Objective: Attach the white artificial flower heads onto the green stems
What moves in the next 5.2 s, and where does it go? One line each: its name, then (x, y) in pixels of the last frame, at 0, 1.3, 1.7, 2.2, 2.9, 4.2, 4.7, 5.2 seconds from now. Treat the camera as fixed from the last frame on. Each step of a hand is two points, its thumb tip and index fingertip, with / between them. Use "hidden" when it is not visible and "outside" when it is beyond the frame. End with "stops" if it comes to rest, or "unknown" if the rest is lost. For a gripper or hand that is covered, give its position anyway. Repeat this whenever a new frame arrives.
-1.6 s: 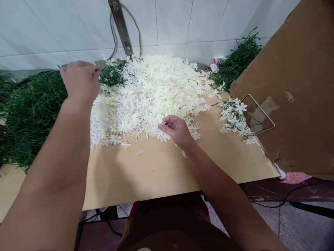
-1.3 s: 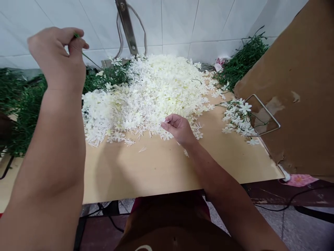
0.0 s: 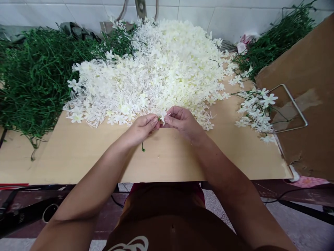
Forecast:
green branching stem: (146, 136) (144, 141) (142, 140) (144, 140) (142, 139) (141, 138) (141, 141) (142, 141)
left hand: (165, 119)/(156, 130) (161, 123)/(154, 129) (160, 115)/(155, 122) (159, 119)/(158, 117) (154, 116)/(153, 115) (155, 116)/(155, 121) (161, 115)/(154, 126) (161, 118)/(153, 127)
right hand: (163, 118)/(167, 118) (156, 120)/(162, 120) (162, 116)/(166, 117) (159, 119)/(164, 117) (158, 119)/(162, 118) (161, 115)/(166, 116) (157, 118)/(163, 116) (156, 122)/(161, 121)

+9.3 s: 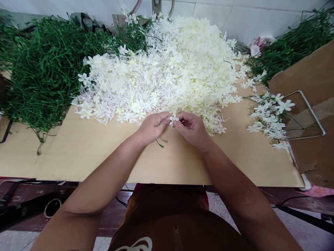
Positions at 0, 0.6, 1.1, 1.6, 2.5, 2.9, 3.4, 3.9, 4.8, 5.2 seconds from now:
green branching stem: (157, 141) (157, 141) (156, 142) (157, 141) (159, 139) (176, 109) (142, 131) (161, 138) stops
white flower head: (173, 120) (176, 121) (173, 122) (173, 122) (176, 116) (197, 111) (163, 137) (179, 139) stops
left hand: (173, 118)/(163, 126) (176, 118)/(167, 128) (175, 119)/(166, 127) (177, 117)/(168, 128) (178, 113)/(174, 122) (162, 104)/(162, 112) (143, 92)/(142, 108) (170, 116)/(168, 114) (170, 112)/(167, 113) (168, 111)/(162, 114)
right hand: (173, 123)/(174, 126) (171, 124)/(176, 123) (173, 122)/(176, 123) (171, 124)/(175, 122) (175, 115)/(181, 118) (193, 104)/(196, 111) (167, 125)/(165, 130) (182, 114)/(180, 114) (177, 114)/(181, 112) (175, 115)/(180, 113)

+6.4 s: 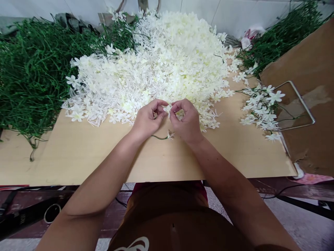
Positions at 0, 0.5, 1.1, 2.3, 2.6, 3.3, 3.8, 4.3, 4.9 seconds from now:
green branching stem: (154, 136) (154, 136) (154, 136) (144, 133) (143, 133) (148, 131) (147, 131) (150, 130) (153, 133)
white flower head: (170, 135) (170, 135) (170, 135) (150, 142) (149, 142) (152, 144) (145, 142) (160, 141) (161, 142)
white flower head: (168, 109) (169, 112) (169, 113) (168, 112) (168, 112) (167, 114) (167, 115) stops
left hand: (166, 114)/(168, 106) (165, 111)/(167, 103) (170, 112)/(165, 112) (151, 116)/(152, 116) (153, 117)/(155, 114) (161, 116)/(160, 115) (164, 116)/(161, 115) (169, 116)/(164, 114) (170, 112)/(162, 121)
right hand: (174, 111)/(173, 113) (172, 111)/(174, 111) (166, 112)/(175, 111) (163, 113)/(170, 111) (166, 112)/(172, 110) (167, 115)/(171, 113) (163, 115)/(170, 115) (162, 117)/(168, 115) (161, 117)/(169, 116)

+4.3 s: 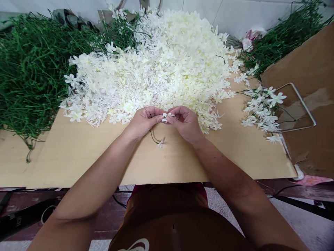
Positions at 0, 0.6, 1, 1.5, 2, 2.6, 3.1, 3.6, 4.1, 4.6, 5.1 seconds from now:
green branching stem: (152, 132) (155, 135) (152, 133) (153, 135) (154, 135) (152, 135) (162, 123) hidden hidden hidden hidden
white flower head: (162, 143) (163, 144) (155, 145) (157, 147) (154, 148) (150, 146) (154, 137) hidden hidden hidden hidden
white flower head: (166, 117) (167, 117) (167, 119) (166, 120) (168, 122) (166, 121) (177, 117) hidden hidden hidden hidden
white flower head with stamens: hidden hidden hidden hidden hidden hidden hidden hidden hidden (167, 91) (165, 109)
left hand: (171, 117)/(166, 115) (172, 113)/(164, 122) (171, 113)/(161, 124) (173, 116)/(161, 127) (174, 117)/(160, 127) (176, 117)/(162, 125) (170, 109)/(169, 121) (175, 118)/(172, 127) (173, 119)/(172, 129) (165, 108)/(167, 106) (167, 106)/(164, 105)
right hand: (164, 118)/(170, 116) (163, 119)/(171, 117) (164, 123)/(172, 119) (163, 126)/(172, 121) (165, 124)/(171, 121) (161, 124)/(169, 119) (172, 114)/(184, 113) (241, 100)/(239, 99) (159, 89)/(154, 88) (164, 90)/(169, 89) (162, 108)/(170, 110)

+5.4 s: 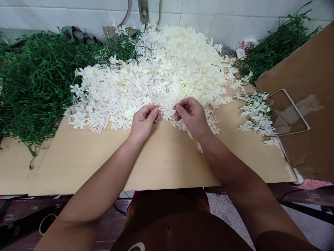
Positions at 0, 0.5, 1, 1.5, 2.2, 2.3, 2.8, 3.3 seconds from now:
white flower head with stamens: (174, 109) (169, 117) (166, 119) (168, 115) stops
left hand: (162, 107)/(161, 108) (171, 115)/(168, 120) (165, 119)/(164, 118) (167, 116)/(164, 118) (171, 117)/(165, 117) stops
right hand: (173, 105)/(178, 108) (168, 118)/(166, 118) (175, 113)/(175, 115) (174, 113)/(173, 114) (172, 116)/(171, 119) stops

